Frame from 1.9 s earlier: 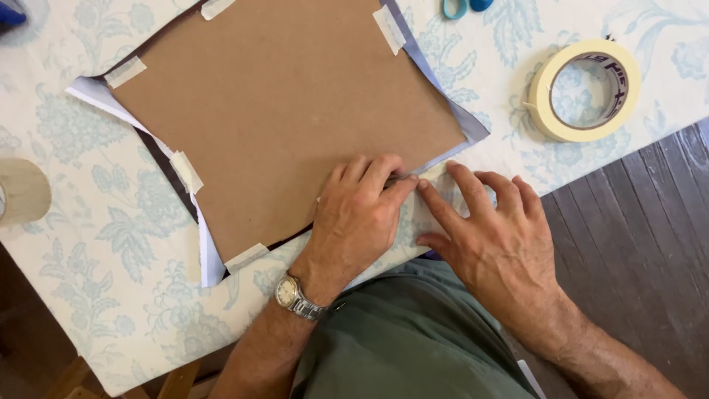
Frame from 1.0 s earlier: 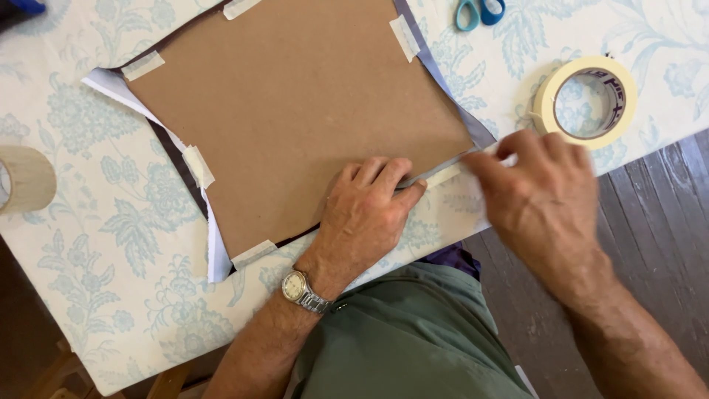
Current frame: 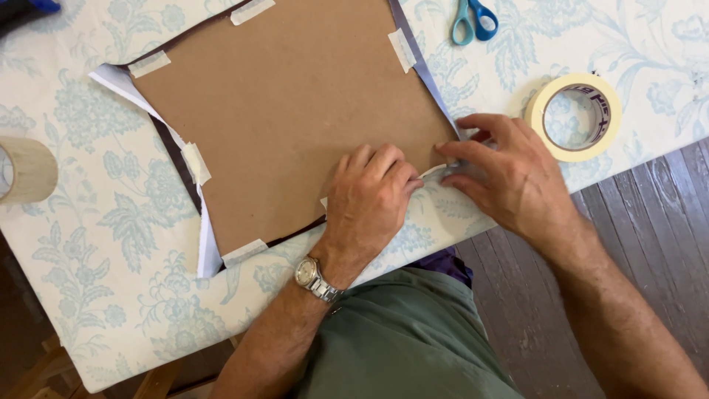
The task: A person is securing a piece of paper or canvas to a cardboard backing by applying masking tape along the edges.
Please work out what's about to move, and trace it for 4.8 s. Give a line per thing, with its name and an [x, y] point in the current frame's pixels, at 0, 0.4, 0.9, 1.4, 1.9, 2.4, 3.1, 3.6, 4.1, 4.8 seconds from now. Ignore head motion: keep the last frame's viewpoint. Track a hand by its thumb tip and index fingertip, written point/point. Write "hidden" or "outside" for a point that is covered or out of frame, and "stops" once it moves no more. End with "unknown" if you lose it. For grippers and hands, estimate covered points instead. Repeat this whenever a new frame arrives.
brown backing board wrapped in canvas: [297, 124] [283, 120] [282, 119] [285, 120] [287, 121] [289, 121] [293, 117] stops
strip of masking tape: [433, 171] [413, 170] [412, 170] [416, 168] [416, 166] [417, 166] [420, 164] [418, 167] [420, 166] [421, 161]
left hand: [418, 177]/[408, 182] [399, 179]/[388, 180] [400, 179]/[388, 177] [401, 171]/[392, 180] [404, 170]/[394, 177] [408, 177]/[396, 178] [417, 174]/[401, 173] [413, 174]/[401, 175] [416, 175]/[402, 173] [415, 167]/[397, 173]
right hand: [446, 180]/[443, 148] [461, 151]/[469, 138] [464, 144]/[473, 144] [466, 135]/[478, 138] [427, 174]/[427, 149] [430, 161]/[430, 155] [439, 157]/[436, 152] [439, 156]/[437, 153] [444, 153]/[442, 152] [438, 157]/[443, 153]

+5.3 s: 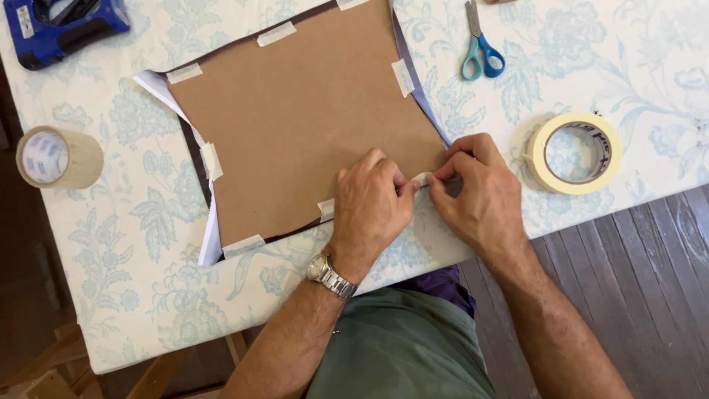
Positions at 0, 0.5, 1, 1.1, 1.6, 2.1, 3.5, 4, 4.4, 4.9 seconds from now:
cream masking tape roll: [574, 153] [574, 153] [574, 153] [574, 153] [574, 153] [574, 153] [574, 153] [573, 151] [343, 205] [323, 258]
brown backing board wrapped in canvas: [309, 134] [310, 135] [308, 135] [306, 134] [301, 132] [295, 135] [292, 126] stops
left hand: [418, 185]/[399, 188] [414, 179]/[397, 183] [400, 179]/[371, 173] [395, 177]/[370, 171] [394, 178]/[372, 171] [397, 181]/[372, 174] [206, 208]/[199, 193] [197, 256]/[181, 248] [280, 240]/[267, 203] [282, 271]/[293, 270]
right hand: [431, 178]/[442, 180] [428, 180]/[438, 180] [430, 178]/[439, 179] [431, 177]/[441, 178] [428, 179]/[441, 181] [434, 169]/[450, 175] [544, 174]/[569, 163] [562, 180]/[572, 166] [351, 254]/[355, 233] [330, 302]/[327, 235]

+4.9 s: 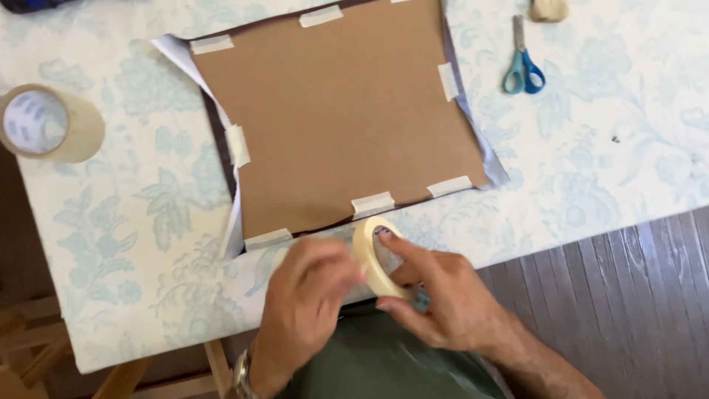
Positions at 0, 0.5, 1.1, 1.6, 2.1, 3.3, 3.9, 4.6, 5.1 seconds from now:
cream masking tape roll: [384, 258] [407, 260] [394, 273] [395, 274] [566, 170] [565, 160] stops
strip of masking tape: hidden [358, 307] [360, 306] [324, 319] [227, 255] [318, 232] [314, 231] [314, 229] [319, 226]
left hand: [350, 271]/[359, 270] [388, 314]/[366, 286] [358, 304]/[348, 302] [359, 305]/[348, 306] [248, 248]/[214, 226] [318, 231]/[304, 240] [312, 230]/[302, 235] stops
right hand: [382, 302]/[384, 234] [370, 310]/[369, 286] [379, 304]/[368, 300] [369, 317]/[361, 304] [541, 189]/[560, 136] [325, 215]/[334, 211] [328, 226]/[333, 226] [332, 226]/[342, 222] [336, 223]/[347, 218]

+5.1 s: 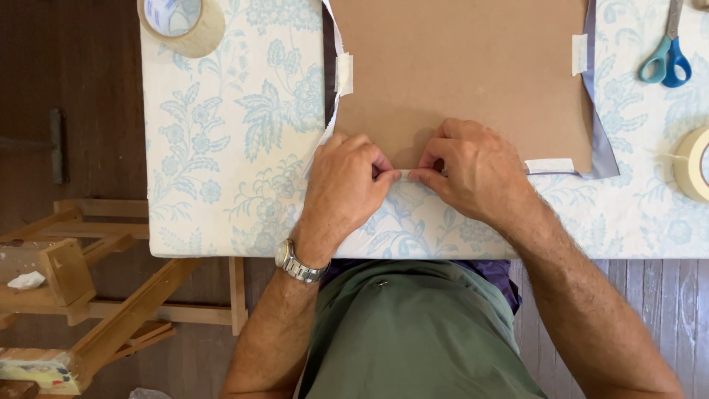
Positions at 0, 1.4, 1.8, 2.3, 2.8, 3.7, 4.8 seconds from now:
left hand: [394, 176]/[385, 175] [390, 166]/[382, 164] [390, 175]/[379, 178] [388, 171]/[378, 170] [385, 166]/[371, 143] [382, 152]/[373, 134] [387, 152]/[378, 140]
right hand: [419, 174]/[431, 172] [421, 166]/[431, 161] [417, 172]/[432, 170] [418, 172]/[432, 169] [414, 167]/[439, 159] [405, 157]/[425, 135] [427, 167]/[443, 149]

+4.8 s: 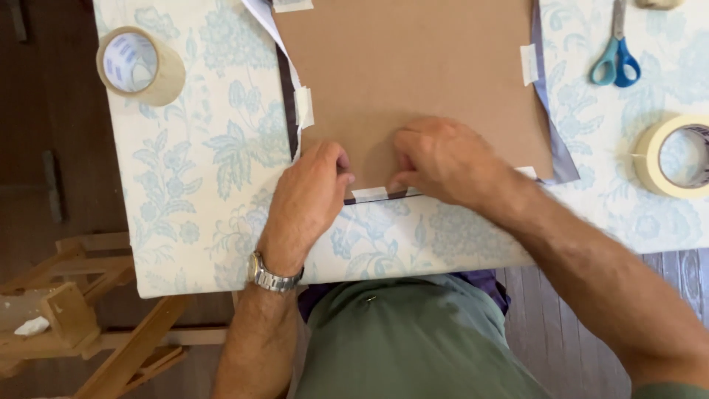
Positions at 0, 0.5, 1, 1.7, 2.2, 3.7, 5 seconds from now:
cream masking tape roll: [677, 156] [677, 156] [503, 191] [452, 242] [652, 176] hidden hidden
strip of masking tape: hidden hidden hidden [426, 282] [244, 214] [286, 105] [291, 154]
left hand: [354, 178]/[345, 167] [332, 171]/[325, 169] [459, 237]/[448, 182] [412, 291]/[397, 290] [267, 205]/[252, 211] [292, 205]/[281, 210] [291, 207]/[283, 212]
right hand: [396, 187]/[409, 169] [661, 187]/outside [515, 239]/[526, 221] [436, 287]/[428, 277] [616, 229]/[607, 212] [317, 145]/[288, 90] [324, 198]/[295, 144]

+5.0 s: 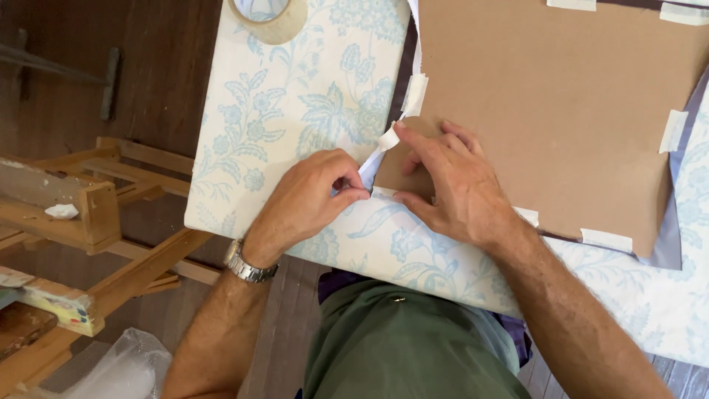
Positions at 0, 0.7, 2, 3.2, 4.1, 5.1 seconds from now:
strip of masking tape: [389, 139] [389, 139] [385, 141] [400, 129] [424, 152] [424, 142]
left hand: [367, 191]/[357, 194] [374, 180]/[369, 167] [362, 188]/[368, 191] [371, 184]/[367, 191] [376, 184]/[379, 194] [385, 187]/[388, 199]
right hand: [401, 194]/[400, 131] [404, 189]/[400, 130] [396, 193]/[397, 132] [409, 178]/[411, 121] [423, 150]/[427, 143] [430, 143]/[428, 135]

